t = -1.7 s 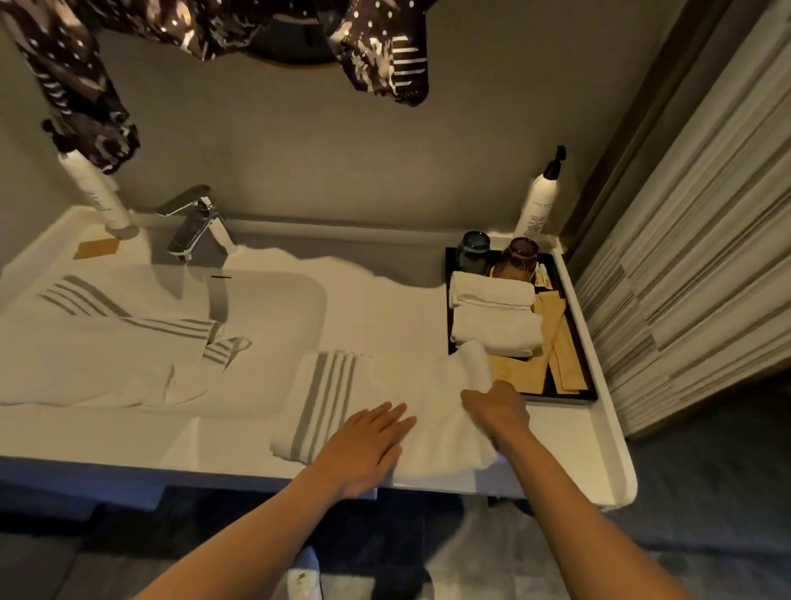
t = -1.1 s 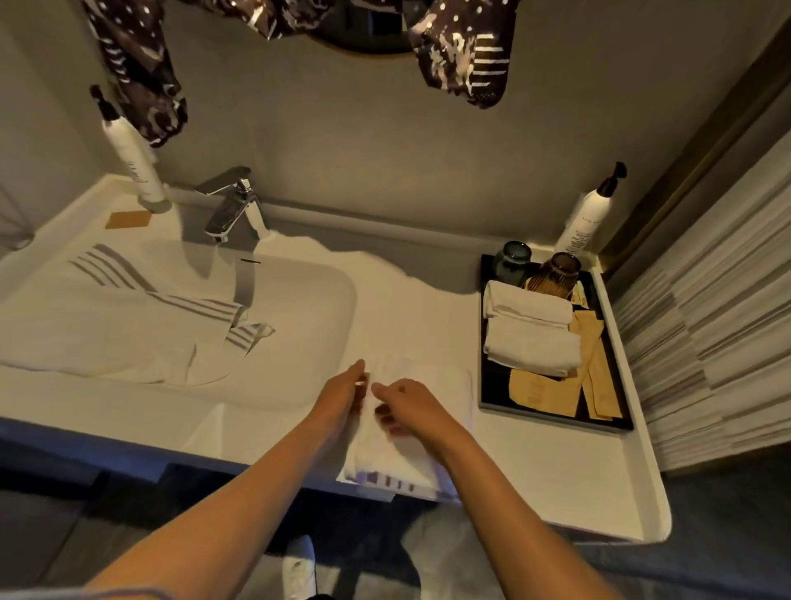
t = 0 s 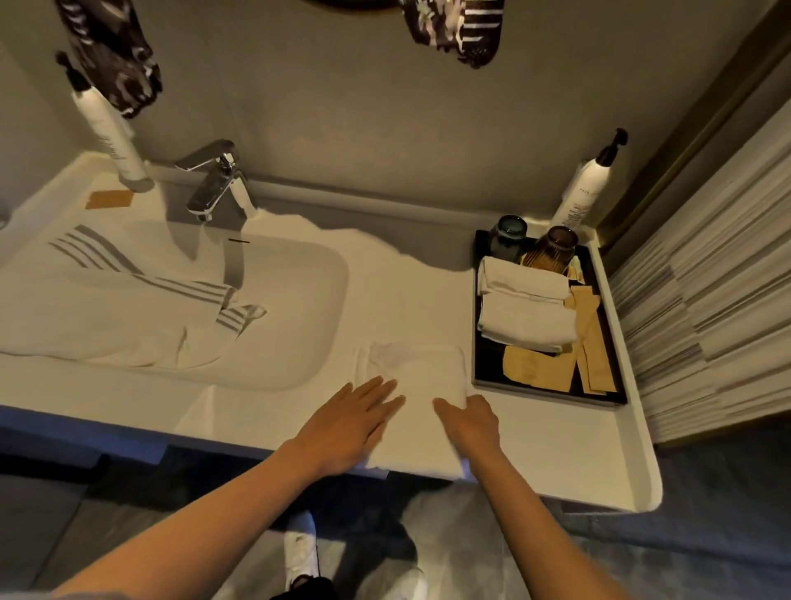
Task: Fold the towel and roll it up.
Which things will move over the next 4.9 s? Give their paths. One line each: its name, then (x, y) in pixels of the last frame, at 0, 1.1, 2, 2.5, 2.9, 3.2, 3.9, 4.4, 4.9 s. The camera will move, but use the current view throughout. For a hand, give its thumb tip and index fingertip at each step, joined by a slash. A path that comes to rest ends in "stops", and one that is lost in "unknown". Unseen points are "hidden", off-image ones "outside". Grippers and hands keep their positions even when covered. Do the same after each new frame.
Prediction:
white towel with gray stripes: (414, 408) (374, 407) (393, 375) (375, 330) (385, 314) (370, 310) (304, 215) (307, 221) (304, 204)
left hand: (386, 420)/(404, 393) (365, 370)/(335, 393) (391, 341)/(384, 353) (356, 291)/(358, 315) (357, 286)/(365, 307) (344, 278)/(354, 291) (271, 189)/(282, 216) (283, 205)/(290, 228) (278, 211)/(275, 235)
right hand: (435, 398)/(455, 401) (344, 407)/(396, 400) (371, 384)/(387, 377) (374, 359)/(378, 370) (389, 351)/(403, 341) (384, 346)/(390, 331) (310, 208)/(321, 217) (317, 203)/(336, 223) (338, 182)/(348, 182)

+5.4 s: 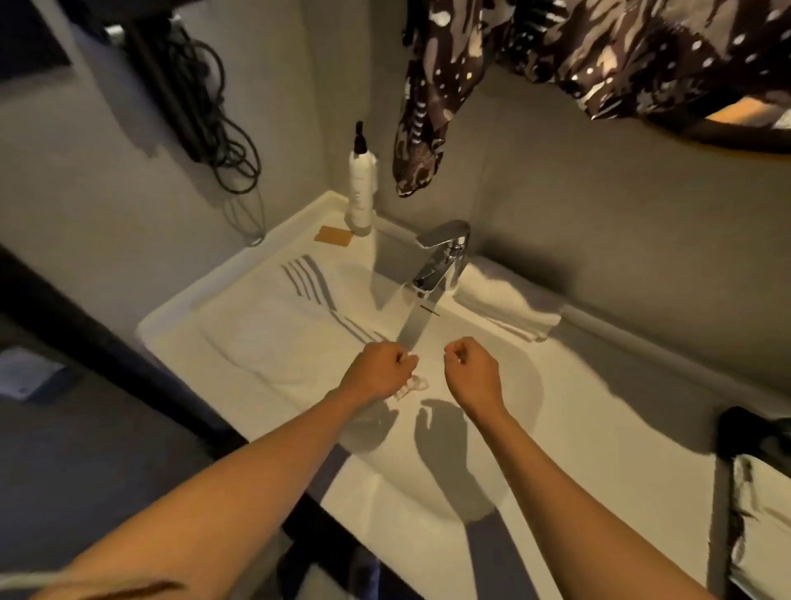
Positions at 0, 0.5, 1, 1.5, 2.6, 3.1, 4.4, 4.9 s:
white towel with gray stripes: (303, 340) (303, 340) (309, 332) (294, 338) outside outside outside outside
left hand: (413, 354)/(400, 379) (320, 389)/(309, 367) (305, 361)/(306, 362) (362, 322)/(362, 326) unknown
right hand: (454, 350)/(446, 351) (355, 355)/(355, 363) (370, 351)/(395, 355) (329, 346)/(333, 347) outside unknown

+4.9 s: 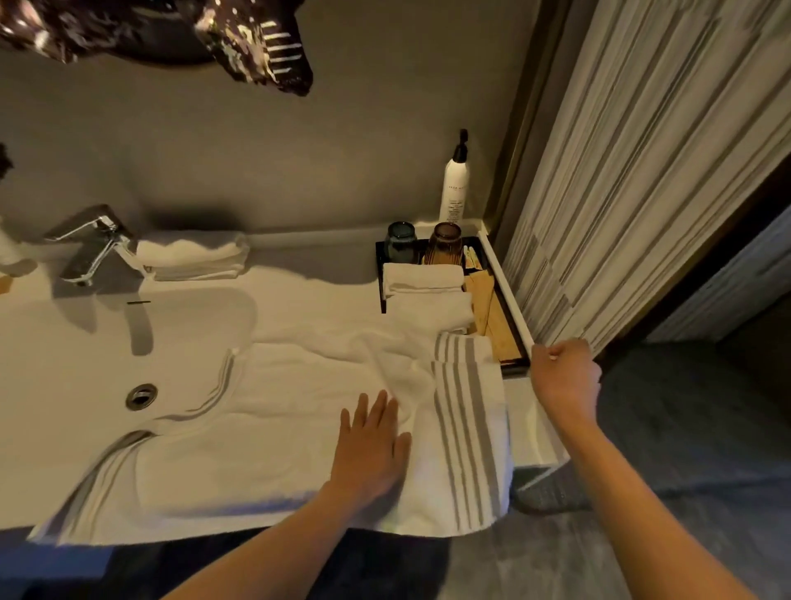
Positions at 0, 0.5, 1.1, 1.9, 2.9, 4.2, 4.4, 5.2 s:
white towel with gray stripes: (303, 433) (315, 426) (357, 404) (205, 428) (216, 418) (219, 423) (235, 432) (317, 380)
left hand: (403, 430)/(391, 398) (394, 426)/(394, 394) (337, 399)/(342, 374) (142, 389)/(142, 391) (133, 424)/(134, 429) (173, 387)/(161, 408) (195, 409)/(176, 422) (225, 352)/(224, 369)
right hand: (538, 344)/(545, 357) (501, 326)/(501, 337) (504, 323)/(508, 339) (144, 348)/(148, 364) (107, 465)/(119, 481) (262, 321)/(287, 309) (292, 339)/(323, 343) (258, 311)/(261, 308)

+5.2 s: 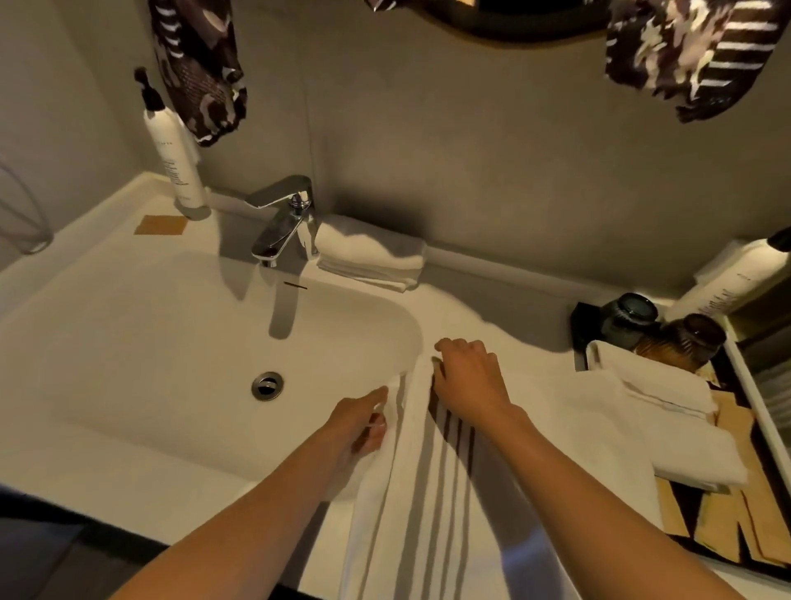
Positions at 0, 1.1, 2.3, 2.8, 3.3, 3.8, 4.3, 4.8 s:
white towel with gray stripes: (501, 482) (489, 511) (469, 579) outside outside outside (470, 554) (446, 537)
left hand: (388, 394)/(385, 416) (395, 394)/(380, 381) outside outside outside (317, 475)/(335, 479) (455, 554)/(465, 498) (458, 566)/(483, 521)
right hand: (443, 359)/(441, 352) (405, 449)/(402, 451) outside/(407, 589) outside outside outside/(649, 589) (524, 553)/(530, 496) (562, 537)/(599, 545)

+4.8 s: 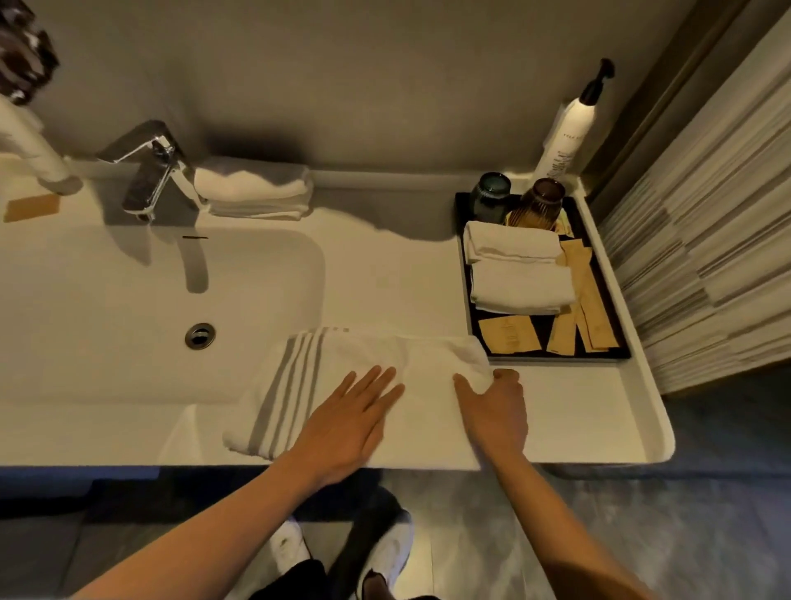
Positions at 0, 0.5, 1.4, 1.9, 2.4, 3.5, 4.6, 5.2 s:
white towel with gray stripes: (371, 402) (457, 403) (395, 394) (398, 396) (413, 398) (369, 393) (365, 379) (369, 384)
left hand: (381, 419)/(398, 385) (415, 427)/(432, 395) (377, 392)/(377, 352) (375, 400)/(384, 359) (399, 392)/(420, 391) (365, 355)/(336, 378) (363, 367)/(340, 376) (368, 344)/(340, 366)
right hand: (457, 380)/(491, 381) (533, 373)/(549, 370) (385, 382)/(389, 352) (414, 386)/(426, 347) (436, 389)/(466, 378) (362, 394)/(362, 387) (355, 367)/(396, 330) (353, 377)/(396, 363)

